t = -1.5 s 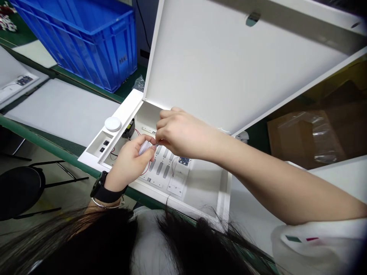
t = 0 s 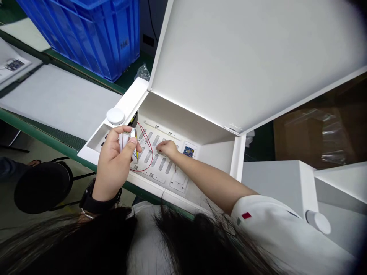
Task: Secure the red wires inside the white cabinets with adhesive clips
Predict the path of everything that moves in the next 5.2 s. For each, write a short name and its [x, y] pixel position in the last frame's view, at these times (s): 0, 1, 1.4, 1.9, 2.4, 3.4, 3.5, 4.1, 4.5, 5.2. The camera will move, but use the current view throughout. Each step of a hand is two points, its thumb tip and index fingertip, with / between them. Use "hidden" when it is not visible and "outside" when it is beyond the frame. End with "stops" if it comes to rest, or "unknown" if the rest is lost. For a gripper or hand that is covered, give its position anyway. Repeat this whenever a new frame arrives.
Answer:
bunch of white plastic clips: [124, 141] [126, 142] [126, 142] [126, 142] [126, 142] [126, 142] [127, 142] [152, 155] [155, 156] [154, 154]
roll of double-sided tape: [135, 145] [135, 148] [136, 148] [136, 148] [136, 147] [136, 146] [136, 140] [154, 151] [155, 148] [159, 148]
left hand: [137, 137]/[132, 131] [139, 138]/[135, 132] [139, 139]/[135, 132] [140, 139]/[135, 132] [140, 138]/[135, 131] [140, 140]/[135, 129] [143, 142]/[136, 126] [160, 156]/[164, 136] [162, 159]/[161, 136] [159, 155]/[165, 144]
right hand: [157, 149]/[157, 148] [155, 151]/[156, 148] [156, 151]/[156, 148] [156, 150]/[156, 148] [155, 150]/[158, 145] [154, 151]/[162, 145] [154, 155]/[162, 145] [161, 150]/[158, 148] [165, 154]/[166, 157] [166, 155]/[171, 160]

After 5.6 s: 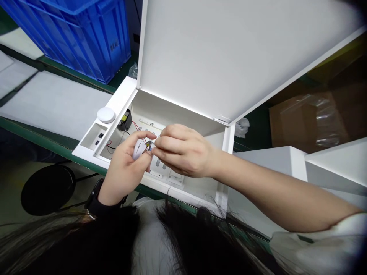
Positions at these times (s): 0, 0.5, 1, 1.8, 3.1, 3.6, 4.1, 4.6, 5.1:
bunch of white plastic clips: [139, 150] [123, 141] [119, 140] stops
roll of double-sided tape: [147, 147] [134, 153] [132, 146] stops
short piece of tape: [153, 144] [154, 141] [167, 134] [168, 149] stops
left hand: [150, 153]/[153, 138] [139, 143]/[140, 132] [132, 134]/[130, 122] stops
right hand: [157, 160]/[153, 156] [163, 142]/[160, 145] [166, 136]/[162, 126] [166, 148]/[166, 145] [167, 155]/[169, 148] [168, 150]/[171, 147] [165, 162]/[171, 153] [168, 150]/[173, 149] [170, 152]/[167, 150]

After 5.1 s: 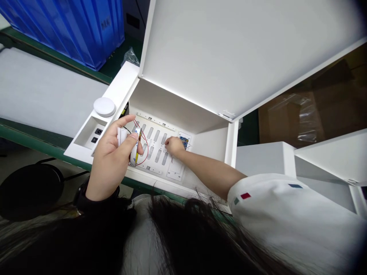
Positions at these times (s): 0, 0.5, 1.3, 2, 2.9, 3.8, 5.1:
roll of double-sided tape: [136, 146] [136, 146] [135, 146] [136, 147] [140, 143] [133, 134] [134, 135]
left hand: [137, 132]/[136, 116] [139, 133]/[136, 116] [139, 133]/[136, 116] [139, 132]/[137, 117] [149, 139]/[140, 124] [144, 137]/[121, 110] [144, 137]/[126, 111]
right hand: [168, 147]/[165, 146] [167, 147]/[166, 146] [168, 147]/[166, 144] [171, 150]/[169, 150] [146, 139]/[146, 134] [152, 142]/[152, 141] [155, 144]/[152, 145]

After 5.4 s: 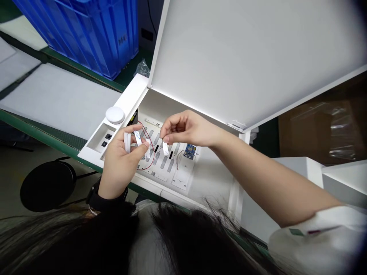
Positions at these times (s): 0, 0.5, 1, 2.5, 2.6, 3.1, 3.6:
bunch of white plastic clips: [127, 142] [125, 140] [113, 142] [107, 142] [107, 142] [107, 143] [110, 140]
roll of double-sided tape: [142, 144] [142, 144] [132, 140] [129, 136] [128, 136] [129, 136] [131, 138]
white tape backing strip: [165, 147] [152, 148] hidden hidden hidden hidden hidden
left hand: [150, 141]/[143, 127] [149, 140]/[142, 125] [140, 137]/[125, 120] [136, 135]/[117, 120] [136, 135]/[117, 120] [135, 135]/[117, 119] [139, 136]/[122, 120]
right hand: [162, 143]/[160, 140] [145, 139]/[148, 135] [154, 130]/[153, 130] [146, 139]/[145, 137] [146, 140]/[145, 139] [146, 142]/[143, 141] [168, 126]/[166, 120]

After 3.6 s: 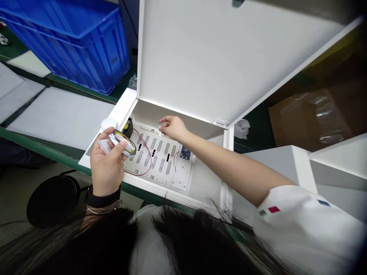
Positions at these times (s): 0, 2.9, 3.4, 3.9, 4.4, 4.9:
bunch of white plastic clips: [105, 146] hidden hidden hidden hidden [147, 179]
roll of double-sided tape: [123, 143] hidden hidden hidden hidden [127, 209]

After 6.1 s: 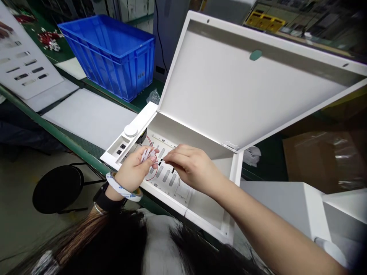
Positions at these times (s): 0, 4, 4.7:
bunch of white plastic clips: [147, 156] [127, 145] [126, 145]
roll of double-sided tape: [124, 187] [115, 189] [112, 190]
left hand: [157, 155]/[158, 152] [133, 147]/[132, 142] [132, 147]/[134, 147]
right hand: [170, 161]/[163, 164] [150, 153]/[152, 152] [152, 155]/[147, 151]

